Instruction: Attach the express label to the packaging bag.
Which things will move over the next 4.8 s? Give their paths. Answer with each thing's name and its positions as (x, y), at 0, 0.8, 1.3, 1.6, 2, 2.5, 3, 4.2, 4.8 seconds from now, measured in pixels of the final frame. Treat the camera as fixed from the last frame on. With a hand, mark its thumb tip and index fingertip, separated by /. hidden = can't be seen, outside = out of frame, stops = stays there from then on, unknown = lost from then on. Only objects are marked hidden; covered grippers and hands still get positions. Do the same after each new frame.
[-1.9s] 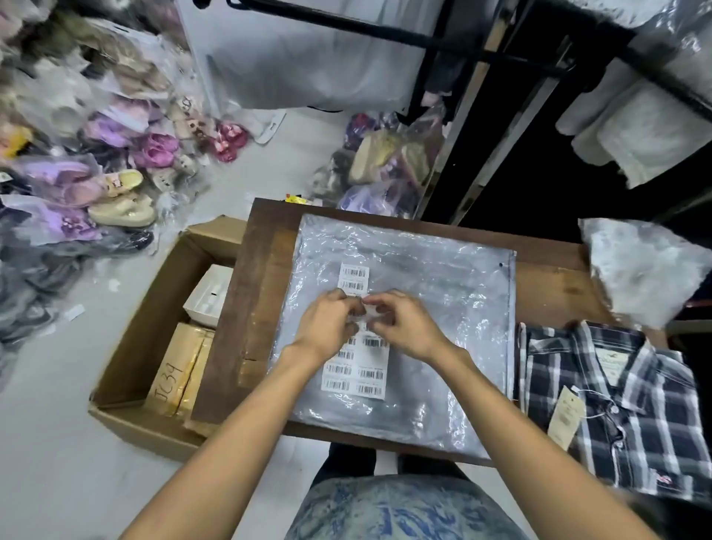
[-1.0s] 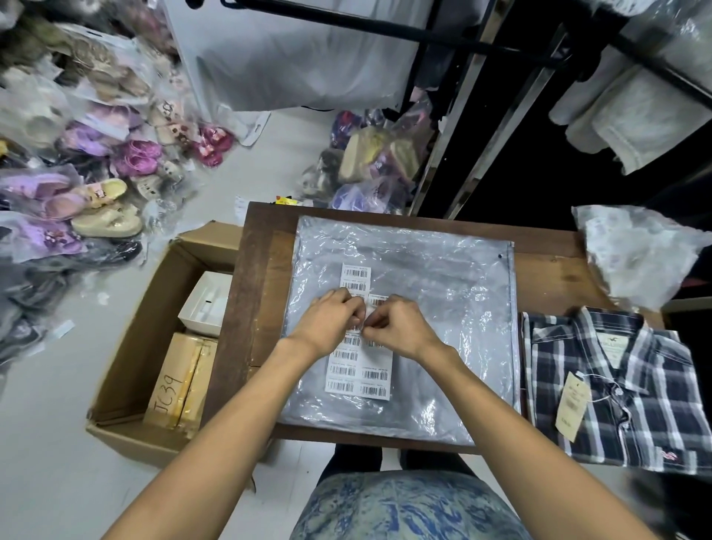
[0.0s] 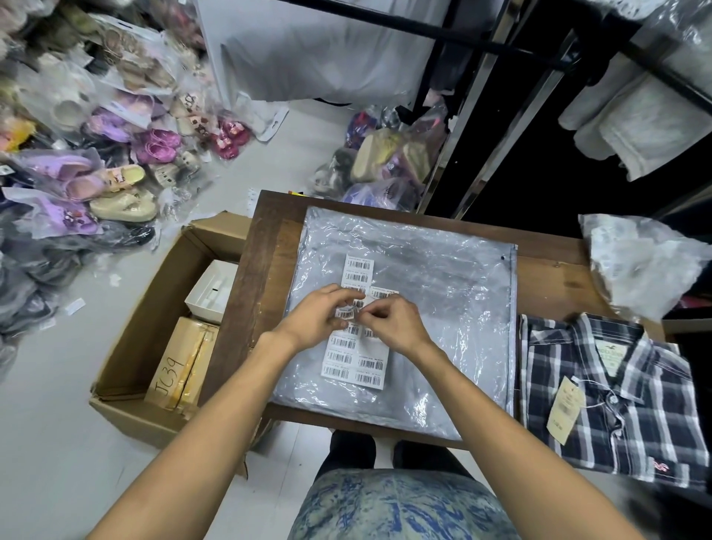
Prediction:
small barcode label: hidden hidden hidden hidden (362, 309) (424, 290) (505, 279) (500, 260) (498, 256)
sheet of barcode stickers: (356, 333) (357, 333) (356, 332) (357, 332) (362, 329) (366, 308) stops
left hand: (344, 324)/(360, 294) (327, 314)/(352, 290) (328, 313)/(351, 293) (323, 312)/(350, 294) (331, 314)/(353, 289) (427, 287)/(416, 284) (488, 272)/(502, 271) (495, 254)/(484, 238) (495, 252)/(480, 239)
right hand: (362, 318)/(358, 322) (360, 321)/(355, 320) (359, 320)/(354, 319) (359, 319)/(355, 317) (374, 313)/(371, 310) (429, 301)/(425, 296) (517, 284)/(514, 284) (513, 262)/(505, 273) (510, 255)/(504, 273)

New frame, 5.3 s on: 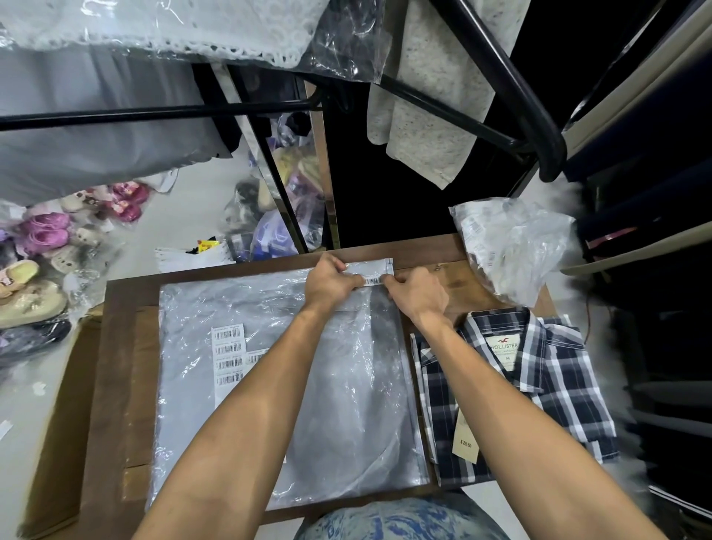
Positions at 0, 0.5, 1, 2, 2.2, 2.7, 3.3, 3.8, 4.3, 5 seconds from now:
right hand: (384, 273)/(390, 297) (380, 273)/(390, 295) (380, 271)/(394, 298) (362, 291)/(369, 292) (367, 294)/(371, 298) (376, 300)/(379, 307) (394, 293)/(391, 301) (365, 310)/(366, 316) (370, 308)/(373, 314) (397, 300)/(396, 306)

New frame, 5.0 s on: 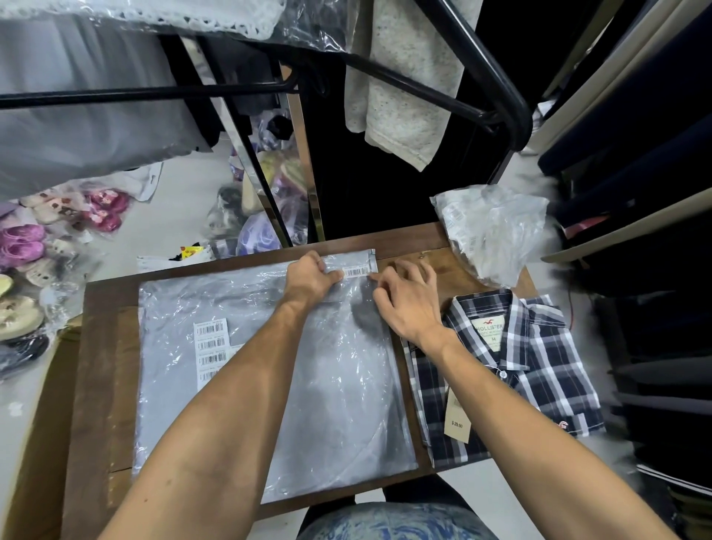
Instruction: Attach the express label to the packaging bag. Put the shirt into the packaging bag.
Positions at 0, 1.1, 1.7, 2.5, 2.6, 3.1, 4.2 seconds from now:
small barcode label: (356, 272) (354, 273) (373, 302) stops
clear grey packaging bag: (270, 373) (270, 373) (270, 373) (261, 389) (260, 391) (260, 393) (261, 422)
folded plaid shirt: (504, 375) (504, 375) (504, 375) (510, 390) (513, 391) (478, 380) (431, 385)
left hand: (340, 273)/(322, 272) (340, 272)/(323, 273) (366, 319)/(356, 315) (363, 364)/(364, 360) (360, 365)/(363, 360) (359, 366)/(362, 364) (366, 361)/(366, 362)
right hand: (382, 287)/(382, 293) (354, 285)/(369, 276) (423, 323)/(424, 288) (442, 362)/(437, 347) (445, 355)/(442, 346) (444, 313)/(438, 298) (402, 307)/(405, 297)

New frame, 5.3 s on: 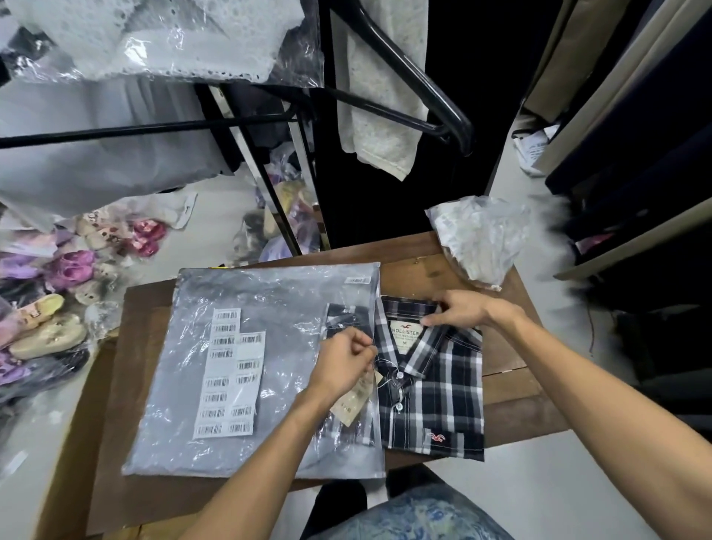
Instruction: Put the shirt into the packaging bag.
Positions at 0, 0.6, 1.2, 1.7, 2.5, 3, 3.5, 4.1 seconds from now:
folded plaid shirt: (403, 376) (366, 386) (358, 375) (355, 371) (351, 357) (329, 361) (308, 363) (274, 369)
left hand: (371, 349)/(370, 346) (364, 352)/(365, 349) (375, 371)/(360, 375) (368, 375)/(359, 391) (378, 370)/(376, 383) (385, 371)/(384, 384) (392, 370)/(387, 383) (397, 365)/(386, 379)
right hand: (417, 322)/(424, 311) (388, 324)/(404, 315) (408, 325)/(405, 316) (399, 349)/(401, 339) (409, 335)/(414, 327) (404, 321)/(409, 315) (411, 318)/(404, 317) (401, 294)/(375, 311)

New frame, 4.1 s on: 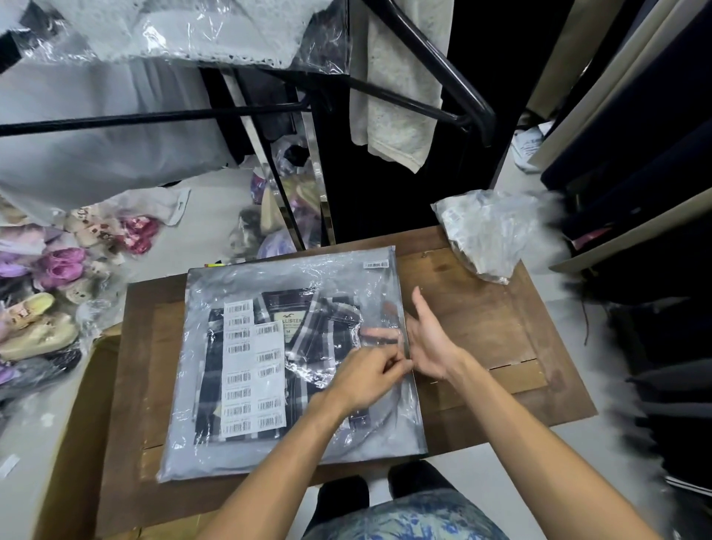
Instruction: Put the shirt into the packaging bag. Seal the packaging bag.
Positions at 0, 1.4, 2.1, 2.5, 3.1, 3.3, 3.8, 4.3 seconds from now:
left hand: (410, 359)/(399, 373) (372, 257)/(378, 250) (382, 249)/(382, 255) (382, 246)/(381, 255) (394, 332)/(390, 286) (395, 364)/(388, 291) stops
right hand: (413, 287)/(384, 305) (384, 249)/(396, 237) (391, 258)/(402, 248) (399, 283)/(409, 273) (399, 295)/(414, 291) (394, 294)/(412, 291) (399, 303)/(412, 301) (407, 346)/(417, 343)

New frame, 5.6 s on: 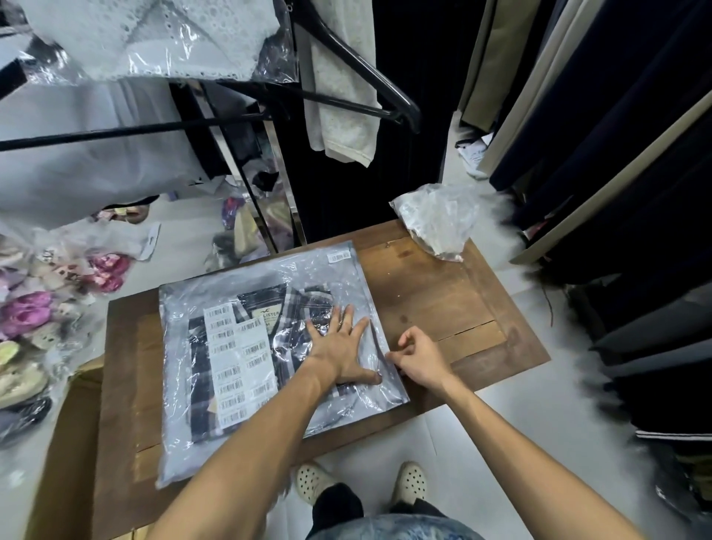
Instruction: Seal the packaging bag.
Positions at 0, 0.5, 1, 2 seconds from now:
clear grey packaging bag: (276, 352) (273, 355) (271, 359) (295, 349)
left hand: (382, 378)/(365, 314) (382, 380)/(371, 311) (385, 379)/(372, 310) (257, 349)/(245, 327)
right hand: (387, 357)/(401, 349) (399, 377)/(410, 368) (407, 401)/(414, 381) (333, 336)/(346, 308)

